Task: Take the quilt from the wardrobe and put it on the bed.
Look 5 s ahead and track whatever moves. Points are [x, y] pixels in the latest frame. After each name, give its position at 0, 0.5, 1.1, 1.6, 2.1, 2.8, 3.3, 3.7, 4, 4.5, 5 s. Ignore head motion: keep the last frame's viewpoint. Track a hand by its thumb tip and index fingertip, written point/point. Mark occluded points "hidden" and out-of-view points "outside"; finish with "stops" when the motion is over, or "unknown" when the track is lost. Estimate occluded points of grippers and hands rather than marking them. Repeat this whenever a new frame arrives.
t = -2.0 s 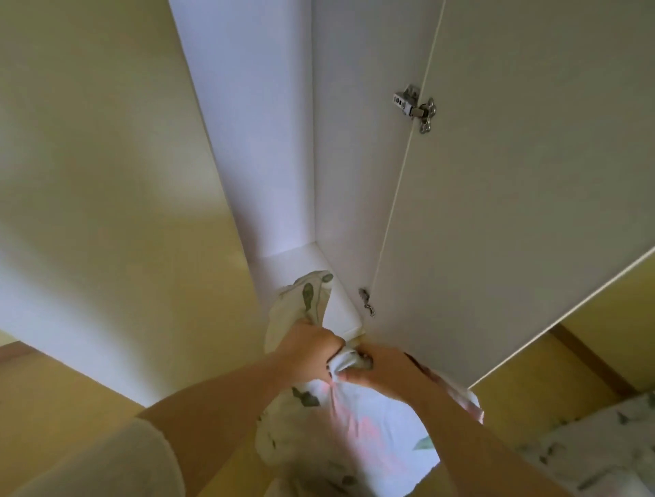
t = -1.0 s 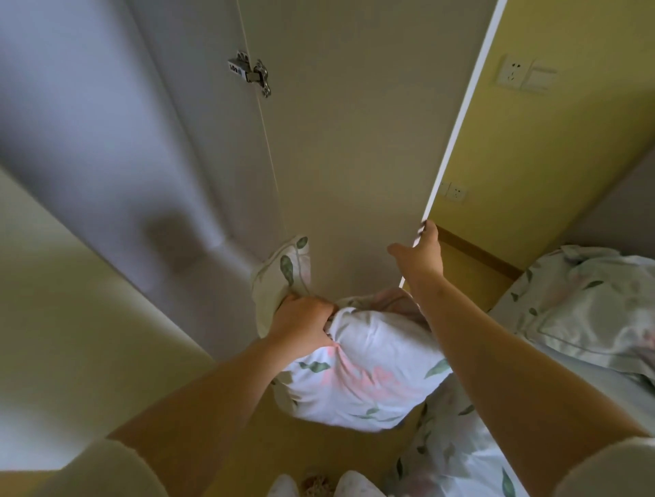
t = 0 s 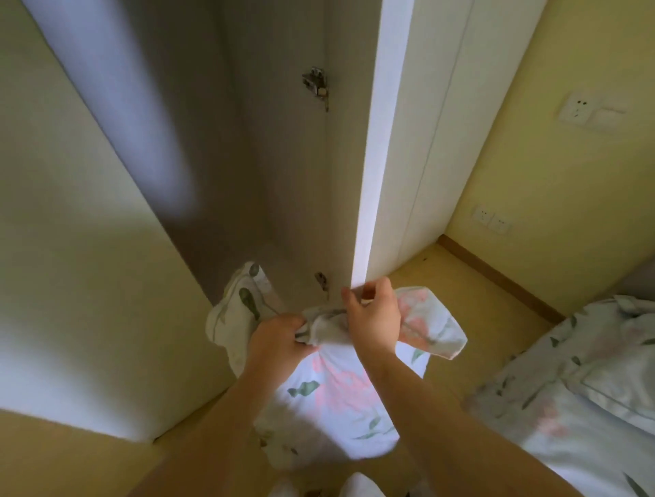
white floral pillow-like quilt: [333, 384] [221, 383] [125, 313] [111, 272] [118, 268] [161, 366] outside outside outside outside hidden
white wardrobe door with black knob: [368, 138] [261, 106] [241, 41] [219, 34] [209, 31] [206, 113] [206, 113] [206, 113] hidden hidden hidden
left hand: [321, 336]/[303, 341] [200, 320]/[187, 318] [50, 206]/[50, 230] [40, 176]/[38, 190] [50, 180]/[46, 191] [115, 328]/[103, 341] outside outside outside unknown
right hand: [348, 289]/[359, 291] [228, 297]/[226, 269] [100, 188]/[125, 129] [78, 164]/[105, 119] [85, 166]/[105, 120] [162, 330]/[153, 315] [133, 487]/[119, 479] outside outside outside unknown

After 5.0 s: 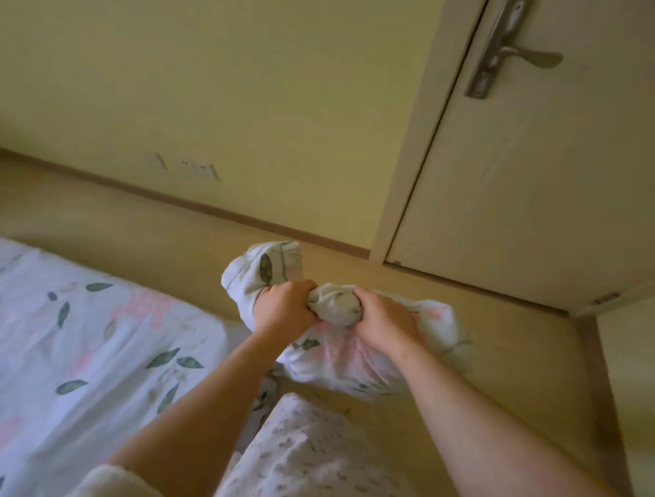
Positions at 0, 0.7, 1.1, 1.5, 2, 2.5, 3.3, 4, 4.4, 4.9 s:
white floral pillow-like quilt: [343, 350] [263, 204] [212, 164] [156, 130] [47, 125] outside outside outside outside outside
left hand: [320, 307]/[316, 306] [236, 174]/[236, 176] [185, 143]/[183, 145] [124, 118]/[123, 121] [1, 110]/outside outside outside outside outside outside
right hand: [349, 313]/[341, 294] [263, 174]/[257, 171] [205, 148]/[194, 144] [145, 119]/[131, 119] [31, 115]/[27, 119] outside outside outside outside outside

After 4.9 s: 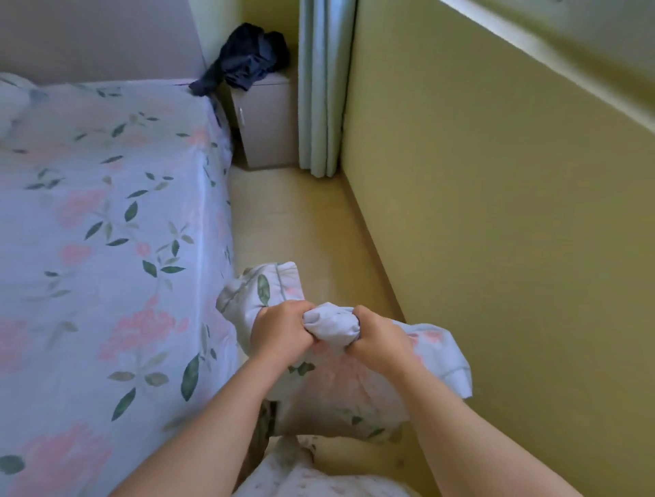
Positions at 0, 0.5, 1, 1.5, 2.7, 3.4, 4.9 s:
white floral pillow-like quilt: [338, 377] [313, 234] [304, 141] [247, 69] outside outside [94, 78]
left hand: [318, 327]/[305, 333] [295, 201]/[287, 201] [283, 126]/[282, 127] [220, 54]/[220, 48] outside outside [100, 93]/[86, 108]
right hand: [353, 338]/[356, 329] [324, 212]/[325, 205] [304, 125]/[295, 123] [244, 50]/[242, 54] outside outside [114, 77]/[113, 67]

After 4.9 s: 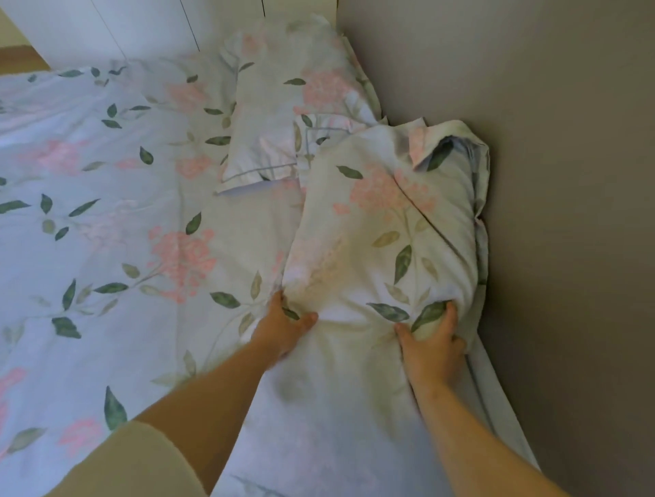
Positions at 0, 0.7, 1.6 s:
white floral pillow-like quilt: [374, 277] [333, 207] [352, 299]
left hand: [320, 310]/[285, 288] [238, 205]/[228, 193] [306, 347]/[278, 314]
right hand: [397, 321]/[450, 298] [417, 182]/[438, 153] [442, 340]/[456, 340]

